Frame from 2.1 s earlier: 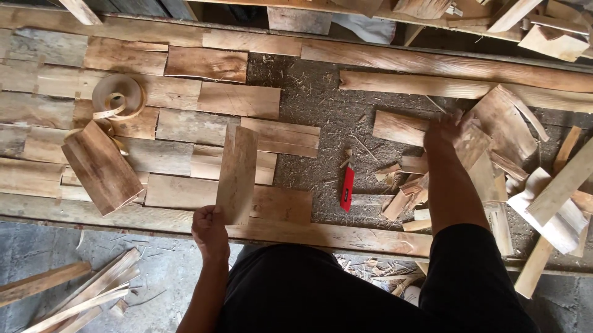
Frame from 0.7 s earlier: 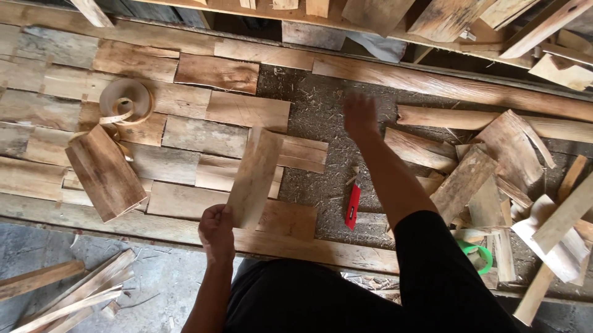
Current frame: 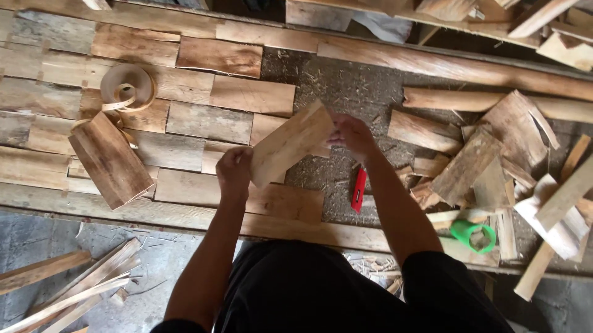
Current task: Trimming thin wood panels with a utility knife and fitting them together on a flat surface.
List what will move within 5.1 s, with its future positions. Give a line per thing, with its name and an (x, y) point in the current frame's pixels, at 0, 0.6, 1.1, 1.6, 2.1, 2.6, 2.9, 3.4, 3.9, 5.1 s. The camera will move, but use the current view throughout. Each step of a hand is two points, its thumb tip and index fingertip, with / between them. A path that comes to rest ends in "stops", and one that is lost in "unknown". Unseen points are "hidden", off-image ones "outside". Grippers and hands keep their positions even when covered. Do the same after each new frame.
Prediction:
pale rectangular wood veneer panel: (291, 143) (319, 156) (319, 161) (304, 155) (310, 185) (325, 148) (317, 131) (326, 90) (317, 77) (314, 77)
left hand: (249, 151)/(249, 149) (279, 154)/(275, 140) (281, 154)/(279, 142) (294, 159)/(294, 150) (313, 180)/(319, 166) (277, 151)/(277, 141) (272, 134)/(273, 122) (270, 100)/(272, 85) (271, 92)/(273, 79) (274, 97)/(275, 84)
right hand: (341, 120)/(330, 120) (362, 160)/(358, 155) (361, 167)/(362, 163) (340, 179)/(340, 170) (341, 165)/(343, 155) (365, 153)/(369, 148) (359, 137)/(358, 133) (363, 97)/(365, 94) (353, 87)/(356, 84) (346, 87)/(355, 82)

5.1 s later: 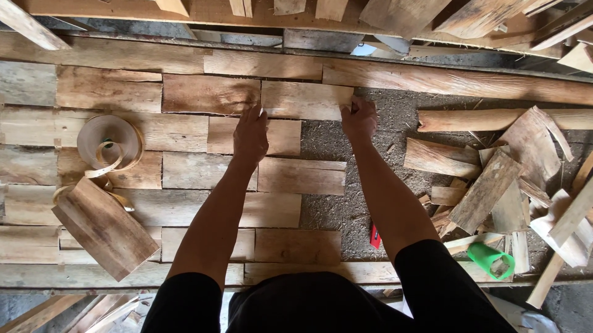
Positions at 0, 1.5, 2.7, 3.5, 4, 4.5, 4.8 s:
left hand: (264, 128)/(264, 114) (269, 130)/(264, 121) (298, 134)/(297, 112) (300, 130)/(301, 107) (307, 124)/(313, 100) (301, 121)/(314, 102) (305, 118)/(314, 102)
right hand: (342, 107)/(352, 100) (332, 117)/(343, 94) (341, 127)/(335, 85) (341, 120)/(332, 83) (339, 123)/(332, 80) (343, 122)/(335, 81) (356, 133)/(369, 106)

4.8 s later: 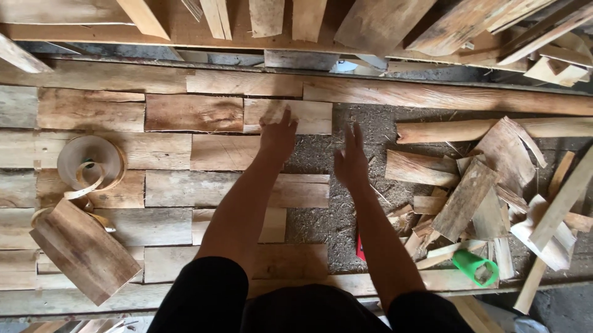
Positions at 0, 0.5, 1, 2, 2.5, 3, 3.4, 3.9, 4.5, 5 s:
pale rectangular wood veneer panel: (288, 117) (285, 119) (286, 120) (292, 124) (334, 161) (347, 161) stops
red utility knife: (359, 246) (359, 246) (363, 238) (361, 230) (380, 233) (396, 206) (360, 150) (356, 141) (355, 156) (354, 186)
left hand: (287, 135)/(296, 119) (285, 133)/(285, 125) (287, 122)/(294, 103) (298, 121)/(305, 116) (348, 173)/(343, 171) (341, 188)/(345, 168) (330, 203)/(340, 168) (334, 203)/(341, 171) (330, 199)/(341, 166) (330, 199)/(338, 167)
right hand: (337, 149)/(348, 123) (373, 235)/(381, 219) (359, 243)/(377, 227) (355, 238)/(364, 227) (371, 243)/(374, 231) (385, 210)/(382, 197) (354, 163)/(357, 136) (351, 156)/(353, 127) (352, 163)/(350, 146) (350, 198)/(350, 174)

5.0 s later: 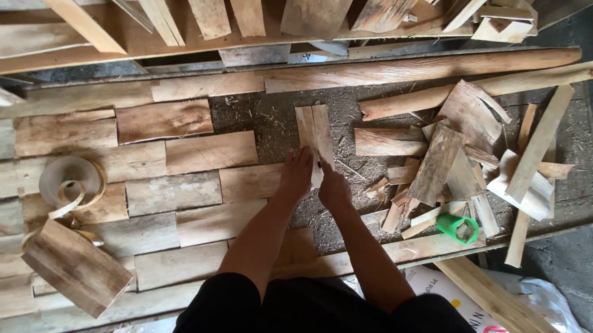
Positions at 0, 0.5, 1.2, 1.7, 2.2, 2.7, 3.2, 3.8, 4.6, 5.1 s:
red utility knife: (321, 166) (327, 169) (326, 157) (328, 178) (335, 212) (322, 181) (312, 164) (313, 179) (353, 210) (368, 216)
left hand: (308, 186)/(310, 153) (305, 184)/(310, 153) (307, 187)/(317, 156) (306, 190)/(316, 157) (306, 193)/(315, 160) (304, 184)/(307, 155) (304, 190)/(303, 155) (302, 190)/(302, 156) (306, 190)/(302, 153) (264, 189)/(243, 168)
right hand: (325, 180)/(322, 157) (334, 183)/(329, 162) (331, 166)/(327, 150) (331, 189)/(328, 171) (341, 228)/(334, 204) (327, 193)/(325, 174) (318, 178)/(314, 158) (319, 192)/(313, 174) (354, 216)/(355, 213) (312, 184)/(323, 162)

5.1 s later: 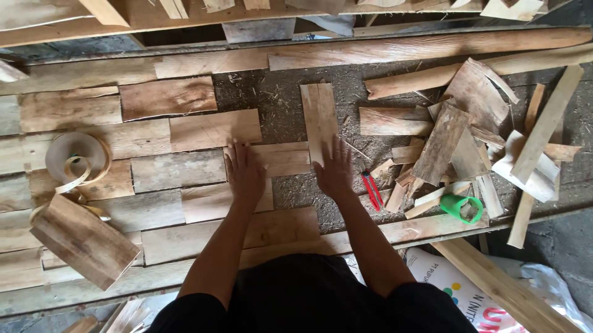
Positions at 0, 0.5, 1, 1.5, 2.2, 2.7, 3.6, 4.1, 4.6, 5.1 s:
pale rectangular wood veneer panel: (322, 125) (322, 125) (322, 124) (323, 126) (326, 125) (326, 104) (265, 84) (263, 83) (263, 85) (253, 86)
left hand: (267, 164)/(246, 143) (264, 166)/(243, 146) (273, 178)/(247, 150) (272, 177)/(246, 149) (266, 180)/(249, 150) (251, 163)/(235, 141) (222, 115)/(222, 97) (222, 116)/(223, 99) (220, 117)/(224, 100) (223, 135)/(218, 121)
right hand: (315, 160)/(326, 137) (307, 158)/(318, 134) (319, 162)/(345, 140) (320, 162)/(337, 142) (325, 164)/(350, 142) (357, 119)/(360, 119) (299, 77)/(315, 71) (300, 88)/(309, 71) (302, 92)/(310, 73) (316, 109)/(316, 93)

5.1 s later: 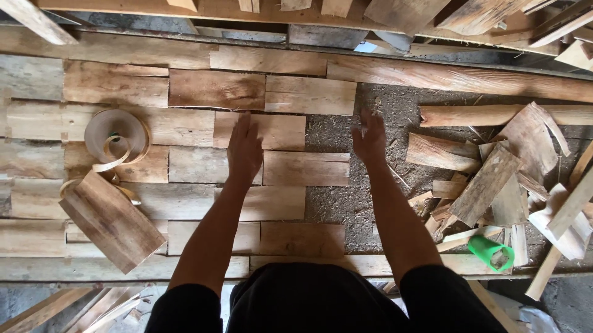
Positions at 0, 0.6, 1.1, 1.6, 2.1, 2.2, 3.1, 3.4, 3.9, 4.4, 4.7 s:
left hand: (259, 138)/(258, 124) (262, 165)/(248, 145) (263, 170)/(256, 152) (259, 176)/(251, 154) (223, 223)/(211, 211) (222, 226)/(210, 214) (223, 233)/(208, 216) (223, 233)/(208, 215) (226, 232)/(211, 214) (244, 249)/(248, 236) (251, 255)/(256, 238)
right hand: (356, 128)/(361, 112) (329, 188)/(330, 150) (327, 186)/(326, 148) (325, 193)/(333, 147) (325, 203)/(327, 194) (315, 204)/(315, 197) (300, 191)/(302, 190) (300, 192)/(303, 190) (301, 196)/(305, 189) (347, 224)/(359, 217) (341, 219)/(346, 215)

